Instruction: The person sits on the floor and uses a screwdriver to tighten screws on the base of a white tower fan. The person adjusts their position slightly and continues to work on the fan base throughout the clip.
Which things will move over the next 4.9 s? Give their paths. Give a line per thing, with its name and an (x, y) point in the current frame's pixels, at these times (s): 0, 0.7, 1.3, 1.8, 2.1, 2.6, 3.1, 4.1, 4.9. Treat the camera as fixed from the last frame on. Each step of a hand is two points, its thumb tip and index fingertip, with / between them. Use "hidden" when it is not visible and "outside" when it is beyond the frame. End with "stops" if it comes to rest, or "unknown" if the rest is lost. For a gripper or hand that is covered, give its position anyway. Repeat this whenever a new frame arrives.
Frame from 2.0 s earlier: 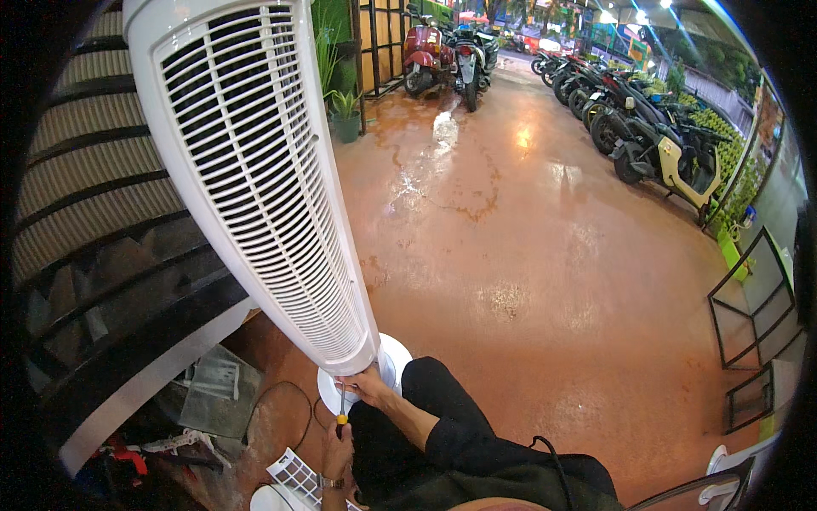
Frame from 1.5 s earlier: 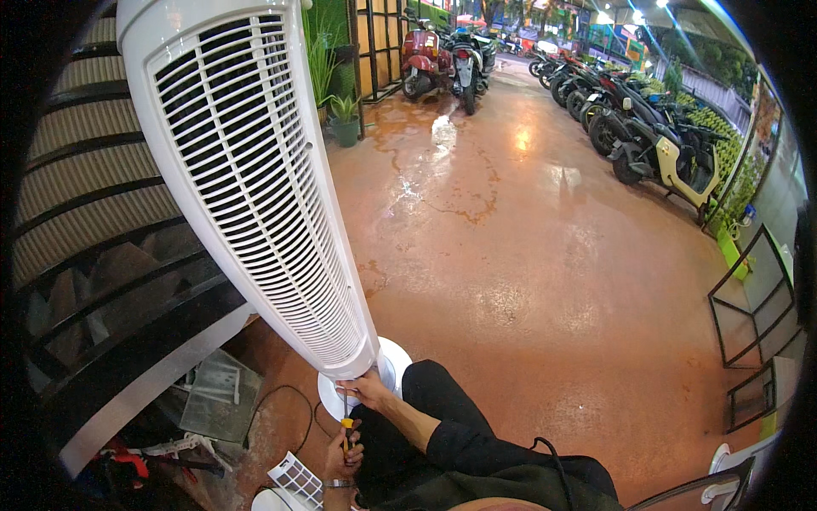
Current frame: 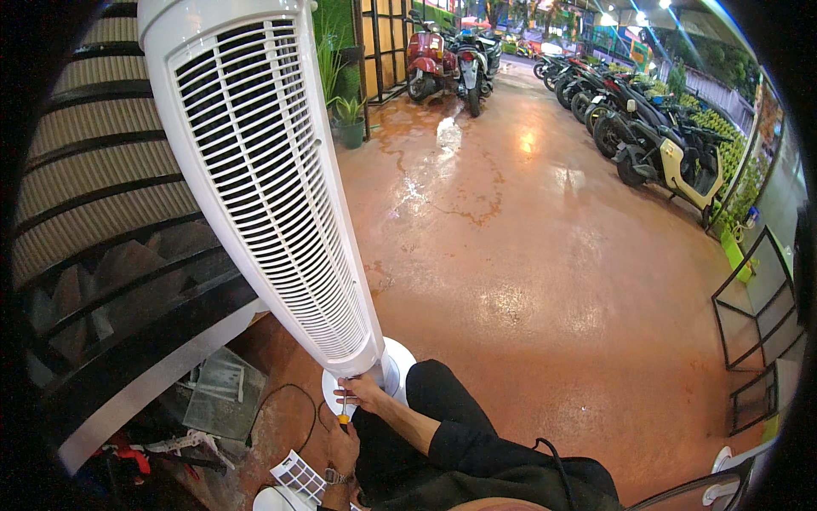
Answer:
left hand: (352, 422)/(339, 419) (350, 422)/(339, 419) (347, 428)/(335, 425) (340, 433)/(347, 436) (352, 440)/(344, 440) (342, 446)/(347, 444) (341, 448)/(333, 444) (344, 450)/(341, 455) (347, 448)/(351, 454)
right hand: (337, 381)/(339, 373) (334, 391)/(337, 386) (328, 407)/(333, 402) (332, 422)/(334, 420) (327, 419)/(333, 423) (325, 416)/(331, 421) (325, 419)/(331, 424) (324, 419)/(331, 427) (330, 415)/(333, 419)

